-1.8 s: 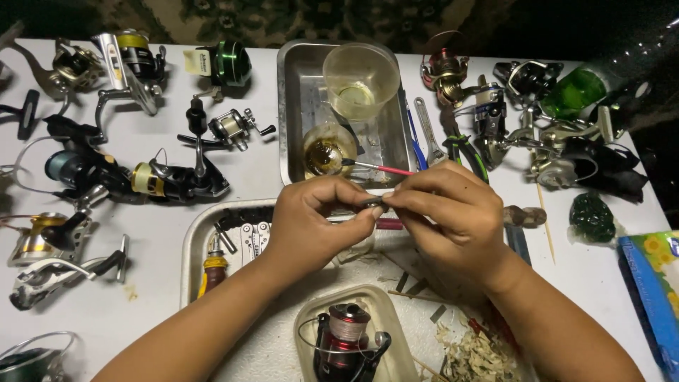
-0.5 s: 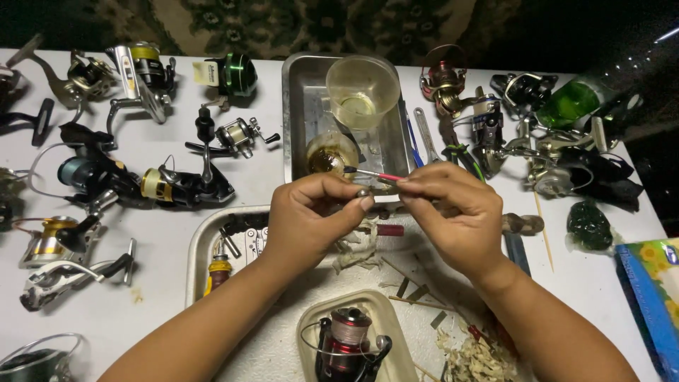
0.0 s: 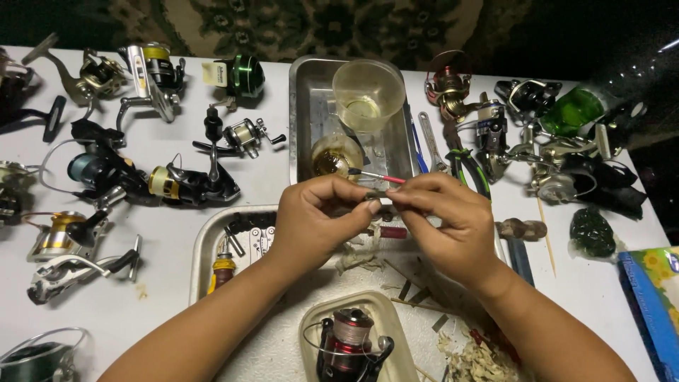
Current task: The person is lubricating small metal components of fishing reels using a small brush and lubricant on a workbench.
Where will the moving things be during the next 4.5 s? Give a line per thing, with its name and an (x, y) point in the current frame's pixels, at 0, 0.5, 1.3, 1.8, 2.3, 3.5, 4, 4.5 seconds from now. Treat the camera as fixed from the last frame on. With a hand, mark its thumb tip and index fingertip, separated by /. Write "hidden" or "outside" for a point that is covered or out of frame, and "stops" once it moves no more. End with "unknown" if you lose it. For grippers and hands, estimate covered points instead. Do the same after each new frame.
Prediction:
small round metal reel part: (371, 197) (378, 206) (376, 208) (377, 209) (379, 213) (376, 213) (378, 214) (370, 200)
small dark sandpaper strip: (380, 195) (380, 203) (379, 202) (381, 205) stops
right hand: (395, 201)/(387, 195) (401, 195)/(390, 205) (406, 195)/(391, 205) (412, 194)/(398, 203) (407, 198)/(396, 206) (405, 203)/(392, 212) (410, 199)/(396, 205) (413, 185)/(402, 192)

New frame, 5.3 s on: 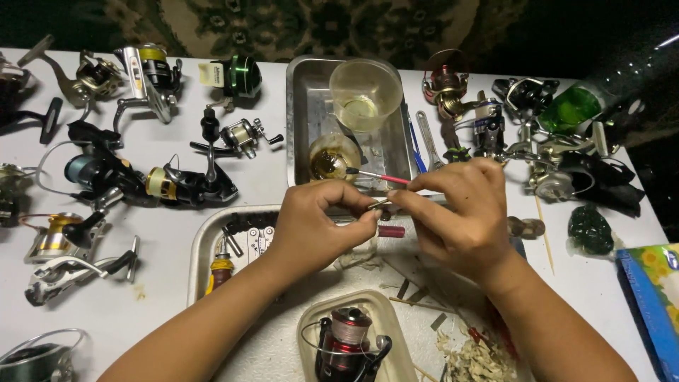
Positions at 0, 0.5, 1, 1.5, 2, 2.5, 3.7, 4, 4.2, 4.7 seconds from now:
small round metal reel part: (375, 208) (375, 212) (374, 212) (373, 192) (374, 191) (370, 187) (371, 186) (376, 190) (372, 188) (361, 181)
small dark sandpaper strip: (378, 204) (377, 208) (388, 192) (399, 178) (390, 182) (390, 183) (385, 182) (384, 184) (382, 186) (384, 181)
left hand: (380, 216)/(373, 207) (377, 217)/(371, 209) (376, 219)/(373, 215) (374, 200)/(375, 183) (378, 201)/(378, 184) (379, 198)/(371, 180) (371, 190)/(372, 173) (375, 197)/(372, 185) (371, 193)/(370, 181) (355, 180)/(363, 178)
right hand: (411, 193)/(396, 198) (404, 194)/(392, 202) (405, 204)/(388, 202) (412, 185)/(401, 176) (403, 194)/(393, 184) (403, 196)/(393, 185) (397, 195)/(386, 184) (395, 198)/(384, 185) (394, 198)/(384, 186) (396, 194)/(390, 178)

